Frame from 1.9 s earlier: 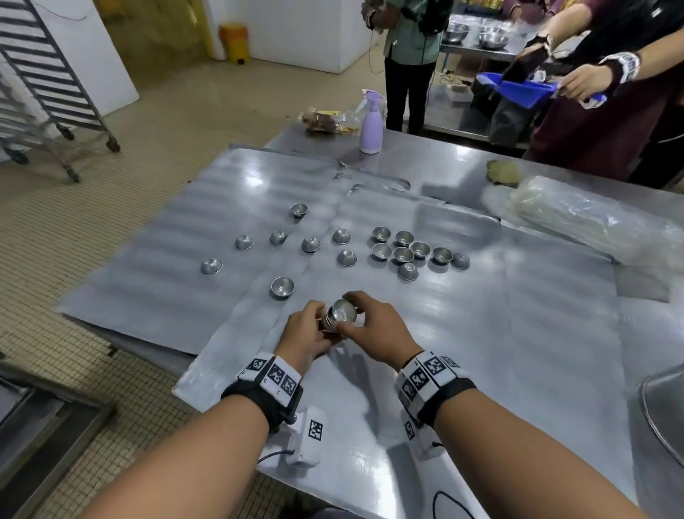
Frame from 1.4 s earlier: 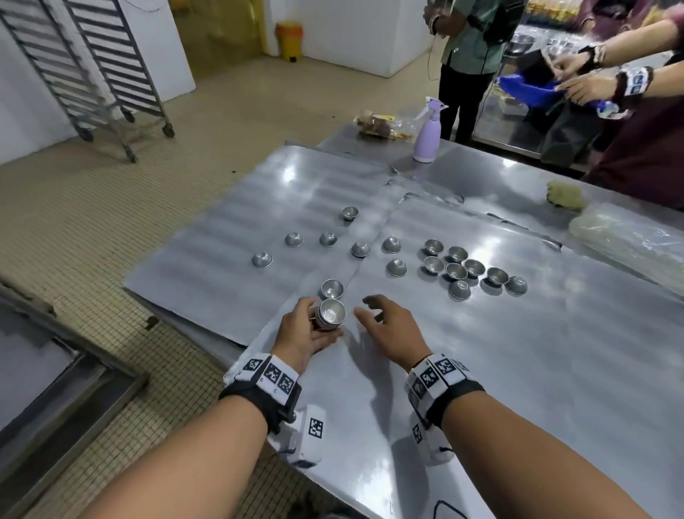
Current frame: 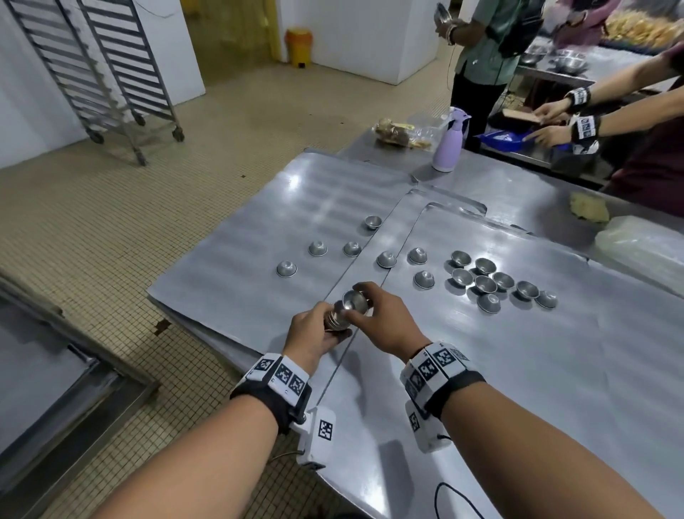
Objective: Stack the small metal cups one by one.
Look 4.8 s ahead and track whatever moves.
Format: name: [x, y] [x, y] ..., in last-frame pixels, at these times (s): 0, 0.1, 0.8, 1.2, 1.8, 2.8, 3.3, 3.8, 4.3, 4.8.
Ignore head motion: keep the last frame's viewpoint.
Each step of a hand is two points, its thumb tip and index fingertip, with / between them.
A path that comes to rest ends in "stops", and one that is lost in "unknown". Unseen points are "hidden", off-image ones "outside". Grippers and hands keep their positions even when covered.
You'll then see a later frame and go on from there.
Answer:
stack of small metal cups: [336, 319] [338, 316] [360, 325] [381, 321] [379, 320] [400, 311] [390, 299] [362, 293] [291, 283] [251, 280]
small metal cup: [356, 302] [353, 307] [365, 320] [384, 315] [382, 315] [403, 307] hidden hidden hidden hidden
small metal cup: [424, 279] [424, 279] [424, 279] [424, 279] [424, 285] [435, 315] [412, 297] [374, 290] [293, 280] [253, 278]
left hand: [333, 310]/[341, 316] [333, 309]/[343, 314] [366, 307]/[365, 320] [382, 317]/[384, 318] [381, 319]/[381, 317] [403, 311]/[403, 313] [391, 293]/[396, 299] [358, 277]/[372, 292] [294, 279]/[296, 284] [252, 279]/[254, 281]
right hand: [344, 311]/[354, 290] [343, 317]/[353, 294] [400, 323]/[407, 315] [438, 294]/[447, 286] [426, 283]/[429, 284] [430, 322]/[435, 318] [400, 298]/[415, 284] [363, 293]/[379, 277] [332, 268]/[332, 272] [287, 273]/[285, 264]

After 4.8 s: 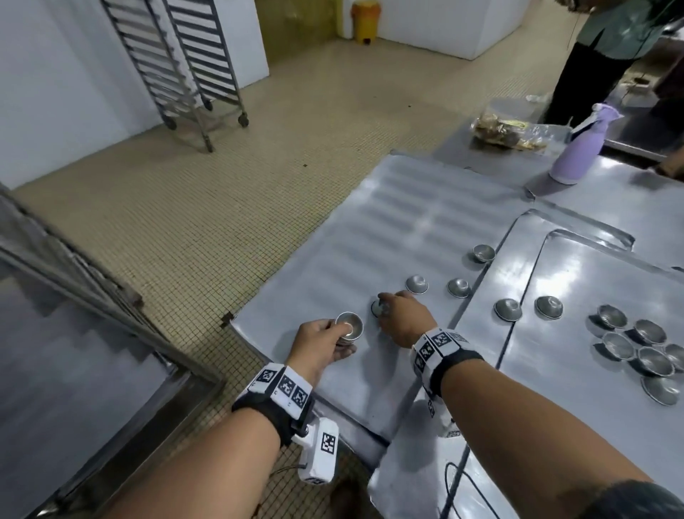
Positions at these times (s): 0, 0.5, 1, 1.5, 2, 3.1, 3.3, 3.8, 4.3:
stack of small metal cups: [347, 330] [354, 329] [354, 332] [375, 317] [434, 337] [615, 420] [637, 433] [657, 443] [659, 442]
small metal cup: [379, 307] [394, 311] [394, 322] [387, 311] [437, 329] [590, 402] [609, 412] [625, 420] [628, 421]
small metal cup: [662, 390] [662, 390] [662, 390] [662, 390] [662, 390] [666, 397] [683, 411] outside outside
left hand: [350, 328]/[351, 331] [357, 328]/[358, 330] [357, 329]/[359, 332] [366, 299]/[385, 310] [430, 314]/[436, 326] [588, 400]/[584, 406] [609, 412]/[601, 416] [624, 421]/[618, 425] [627, 422]/[623, 428]
right hand: [384, 317]/[378, 301] [388, 321]/[393, 319] [389, 332]/[392, 328] [374, 320]/[385, 296] [431, 343]/[443, 309] [664, 401]/[671, 405] outside/[677, 404] [680, 439]/outside [672, 448]/outside

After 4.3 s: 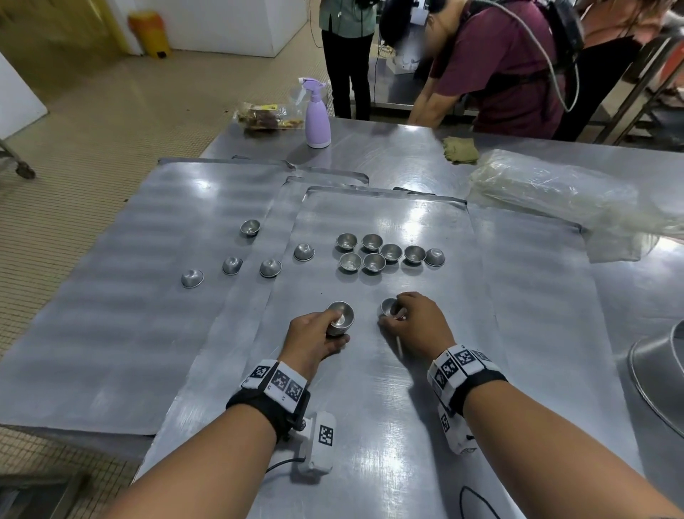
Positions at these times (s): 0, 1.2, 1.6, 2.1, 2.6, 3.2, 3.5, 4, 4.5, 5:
stack of small metal cups: [339, 320] [365, 305] [384, 311] [442, 315] stops
small metal cup: [390, 308] [365, 302] [383, 309] [442, 313] [440, 308] hidden hidden hidden hidden hidden
small metal cup: [434, 258] [434, 256] [438, 269] [479, 303] [482, 313] [494, 277] [458, 263] [324, 272] [280, 289] [290, 283]
small metal cup: [349, 262] [349, 262] [349, 262] [349, 262] [349, 262] [354, 266] [347, 264] [301, 281] [266, 293] [288, 286]
left hand: [340, 315]/[341, 321] [364, 303]/[366, 309] [380, 309]/[378, 308] [437, 313]/[435, 308] [431, 303]/[429, 312] [348, 262]/[345, 264] [340, 262]/[340, 252] [300, 284]/[310, 277] [263, 288]/[277, 287] [289, 286]/[294, 280]
right hand: [382, 319]/[395, 317] [431, 262]/[436, 242] [432, 273]/[440, 272] [472, 305]/[476, 305] [468, 318]/[484, 299] [474, 279]/[493, 261] [437, 270]/[454, 246] [306, 285]/[320, 260] [264, 304]/[280, 270] [360, 270]/[368, 263]

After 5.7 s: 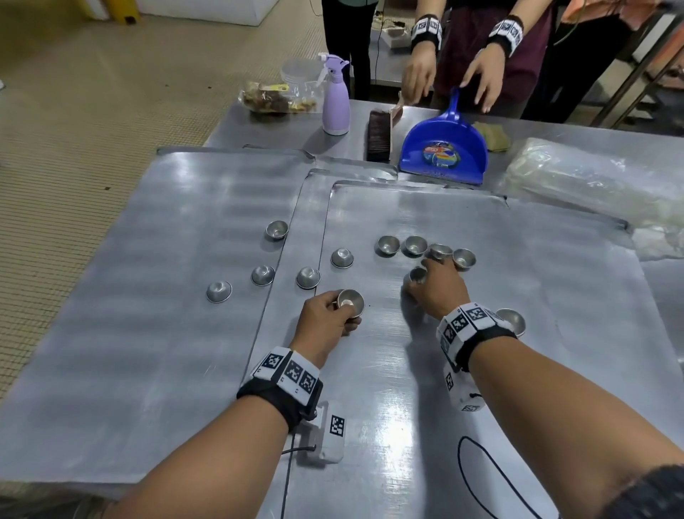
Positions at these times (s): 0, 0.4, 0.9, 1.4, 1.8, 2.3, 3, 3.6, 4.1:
small metal cup: [348, 305] [340, 309] [308, 312] [258, 310] [236, 309] [228, 311] [228, 315] [215, 317] [159, 330]
small metal cup: [418, 275] [405, 296] [334, 297] [274, 303] [251, 303] [245, 306] [246, 309] hidden hidden
small metal cup: [308, 278] [308, 278] [308, 278] [308, 278] [307, 277] [297, 283] [299, 302] [242, 305] [181, 322]
left hand: [349, 307]/[352, 297] [339, 310]/[342, 300] [302, 310]/[314, 308] [252, 298]/[268, 299] [248, 310]/[251, 302] [243, 312]/[246, 303] [244, 315]/[246, 306] [220, 317]/[230, 317] [159, 324]/[177, 322]
right hand: [409, 284]/[416, 276] [394, 306]/[402, 289] [316, 312]/[330, 280] [272, 312]/[283, 282] [306, 282]/[309, 264] [295, 294]/[297, 279] [285, 313]/[294, 286] [219, 323]/[234, 289] [192, 302]/[204, 292]

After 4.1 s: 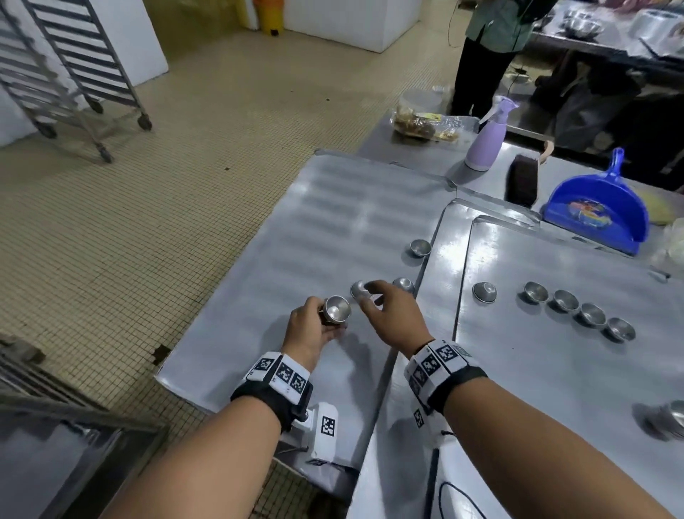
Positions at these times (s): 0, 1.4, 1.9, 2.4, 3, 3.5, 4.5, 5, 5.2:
small metal cup: [332, 312] [318, 314] [330, 306] [333, 309] [330, 309] [331, 309] [403, 304] [401, 307] [407, 307]
small metal cup: [360, 290] [347, 294] [333, 303] [335, 306] [331, 306] [332, 307] hidden hidden hidden
small metal cup: [403, 285] [403, 285] [403, 285] [379, 289] [373, 300] [369, 296] [402, 302] [400, 304] [406, 305]
small metal cup: [484, 292] [484, 292] [484, 292] [484, 292] [484, 292] [484, 292] [481, 289] [467, 300] [468, 313]
left hand: [323, 306]/[338, 308] [317, 315]/[325, 311] [322, 299]/[333, 302] [325, 301]/[334, 302] [331, 311]/[336, 306] [332, 310]/[337, 304] [402, 305]/[407, 301] [403, 308]/[407, 304] [408, 309]/[414, 304]
right hand: [358, 295]/[362, 288] [338, 307]/[348, 286] [380, 282]/[386, 270] [381, 295]/[385, 279] [369, 304]/[371, 297] [355, 308]/[369, 290] [482, 293]/[484, 290] [468, 312]/[471, 301] [461, 319]/[470, 315]

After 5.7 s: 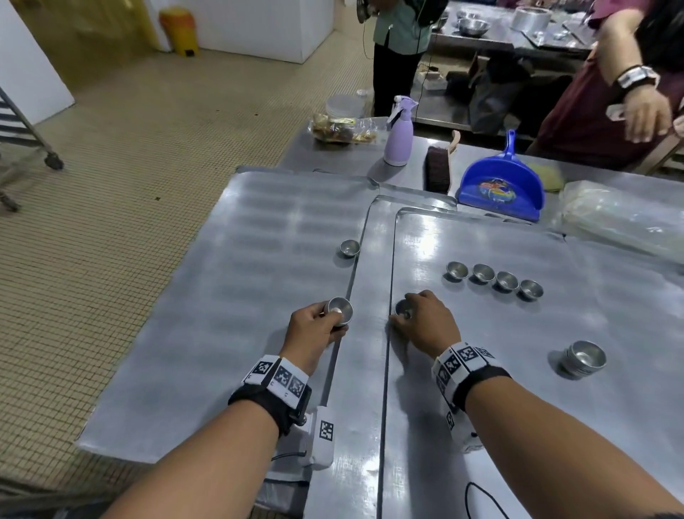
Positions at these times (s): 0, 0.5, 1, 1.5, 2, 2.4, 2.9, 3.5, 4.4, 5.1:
small metal cup: [338, 314] [320, 307] [299, 304] [284, 307] [286, 308] [319, 299] [389, 304] [395, 314] [403, 312] [419, 313]
small metal cup: [404, 309] [329, 300] [299, 301] [284, 302] [286, 305] hidden hidden hidden hidden hidden
small metal cup: [349, 248] [349, 248] [349, 248] [345, 251] [311, 281] [332, 289] [388, 301] [394, 311] hidden hidden
small metal cup: [456, 271] [456, 271] [456, 271] [456, 271] [456, 271] [456, 271] [456, 271] [455, 269] [420, 307] [421, 310]
left hand: [340, 315]/[343, 309] [314, 302]/[330, 303] [295, 303]/[300, 303] [286, 310]/[290, 305] [293, 312]/[293, 306] [312, 295]/[331, 296] [394, 307]/[393, 300] [402, 315]/[399, 307] [395, 298]/[413, 306] [424, 314]/[419, 305]
right hand: [394, 315]/[400, 307] [317, 315]/[327, 284] [346, 271]/[351, 264] [345, 260]/[347, 265] [298, 290]/[307, 274] [319, 301]/[327, 274] [451, 280]/[453, 273] [449, 275]/[452, 273] [412, 313]/[417, 289] [487, 274]/[487, 269]

